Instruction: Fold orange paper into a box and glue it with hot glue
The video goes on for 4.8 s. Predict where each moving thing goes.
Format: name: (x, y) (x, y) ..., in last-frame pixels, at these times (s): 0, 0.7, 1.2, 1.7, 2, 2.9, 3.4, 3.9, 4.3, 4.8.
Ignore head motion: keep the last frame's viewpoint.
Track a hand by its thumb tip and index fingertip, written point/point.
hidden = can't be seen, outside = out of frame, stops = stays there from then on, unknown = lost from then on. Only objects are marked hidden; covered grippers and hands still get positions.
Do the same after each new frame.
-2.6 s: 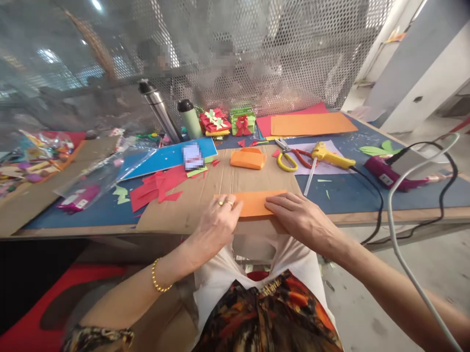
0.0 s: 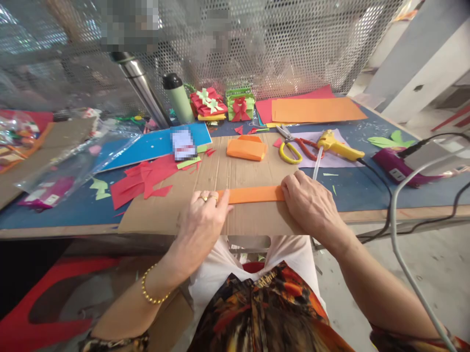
left hand: (229, 205)/(229, 194) (238, 219)/(242, 194) (240, 221)/(242, 196) (246, 222)/(242, 195) (245, 224)/(241, 196) (261, 236)/(248, 197) (263, 245)/(258, 199) (261, 242)/(253, 199) (224, 235)/(207, 199) (273, 247)/(256, 196)
right hand: (289, 186)/(287, 192) (250, 215)/(254, 217) (283, 208)/(283, 214) (286, 210)/(279, 207) (246, 224)/(252, 211) (250, 219)/(255, 214) (292, 212)/(298, 220) (251, 235)/(252, 197) (249, 235)/(249, 198) (255, 236)/(258, 196)

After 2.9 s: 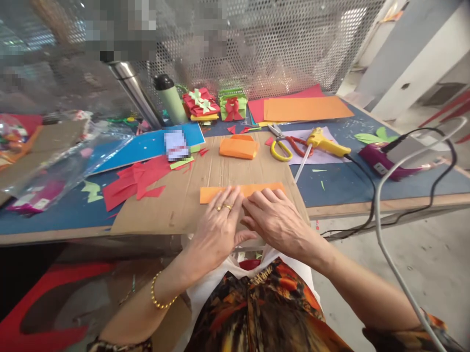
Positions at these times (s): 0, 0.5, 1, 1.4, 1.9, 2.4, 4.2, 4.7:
orange paper strip: (242, 193) (244, 192) (244, 193) (244, 193) (246, 192) (245, 191) (231, 201) (233, 203)
red and yellow scissors: (284, 144) (284, 144) (284, 144) (284, 144) (284, 144) (284, 144) hidden (339, 240)
left hand: (254, 232)/(240, 195) (257, 242)/(251, 197) (255, 239)/(246, 197) (217, 233)/(200, 198) (265, 243)/(248, 194) (258, 244)/(247, 195) (221, 232)/(215, 196) (245, 212)/(242, 193)
right hand: (242, 216)/(247, 212) (282, 208)/(288, 216) (244, 231)/(244, 195) (242, 232)/(242, 195) (248, 232)/(250, 193) (277, 218)/(279, 204) unknown

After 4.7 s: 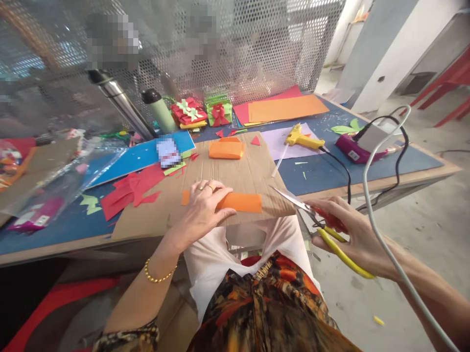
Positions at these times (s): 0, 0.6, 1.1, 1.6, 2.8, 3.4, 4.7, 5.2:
red and yellow scissors: (320, 223) (309, 226) (302, 226) (298, 224) (297, 224) (291, 224) (279, 229) (281, 224)
left hand: (236, 208)/(232, 190) (236, 208)/(231, 196) (234, 208)/(243, 195) (245, 201)/(256, 196) (242, 194)/(260, 198) (236, 196)/(260, 197) (243, 191)/(259, 197) (247, 195)/(261, 196)
right hand: (307, 232)/(302, 208) (306, 235)/(297, 211) (299, 227)/(288, 211) (297, 222)/(281, 208) (295, 226)/(277, 210) (290, 227)/(274, 210) (281, 229)/(264, 213) (290, 224)/(263, 209)

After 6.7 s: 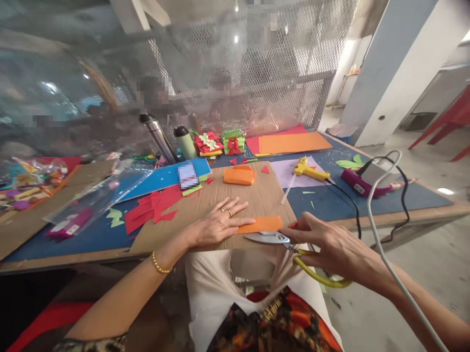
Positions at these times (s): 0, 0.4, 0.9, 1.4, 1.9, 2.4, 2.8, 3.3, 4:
red and yellow scissors: (294, 247) (297, 249) (297, 252) (295, 251) (290, 249) (288, 255) (290, 260) (289, 253) (289, 253)
right hand: (302, 248)/(279, 234) (303, 249)/(282, 234) (299, 251)/(281, 236) (294, 251)/(276, 236) (286, 249)/(274, 236) (288, 254)/(267, 239) (291, 260)/(271, 241) (292, 256)/(275, 237) (290, 255)/(273, 236)

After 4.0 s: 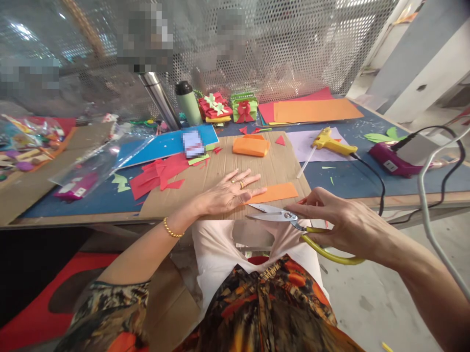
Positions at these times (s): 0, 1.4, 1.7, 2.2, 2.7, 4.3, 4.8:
orange paper strip: (258, 195) (254, 195) (255, 195) (252, 195) stops
red and yellow scissors: (300, 225) (287, 220) (287, 220) (281, 216) (277, 216) (270, 214) (268, 217)
left hand: (254, 198)/(267, 190) (229, 194)/(246, 192) stops
right hand: (301, 227)/(284, 209) (292, 220)/(270, 205) (292, 219)/(271, 206) (283, 214)/(266, 203) (279, 214)/(263, 206) (270, 218)/(255, 208) (267, 217)/(252, 208)

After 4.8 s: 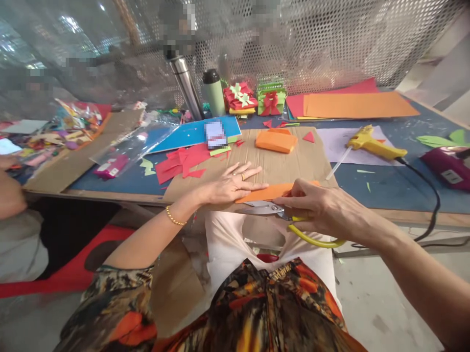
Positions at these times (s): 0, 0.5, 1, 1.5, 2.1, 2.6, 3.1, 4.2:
orange paper strip: (270, 193) (269, 193) (271, 187) (271, 178) (264, 177) (268, 163) (261, 137) (271, 172)
orange paper strip: hidden hidden hidden (286, 164) (279, 167) (261, 153) (243, 139) (187, 148)
red and yellow scissors: (289, 216) (281, 217) (359, 179) (386, 184) (393, 184) (400, 184) stops
left hand: (247, 191)/(266, 188) (248, 192)/(266, 188) (246, 186)/(262, 178) (256, 187)/(262, 173) (253, 178)/(258, 179) (253, 152)/(259, 154) (241, 137)/(239, 141) (255, 174)/(254, 178)
right hand: (287, 216)/(272, 204) (286, 219)/(266, 207) (356, 191)/(349, 168) (383, 190)/(387, 174) unknown

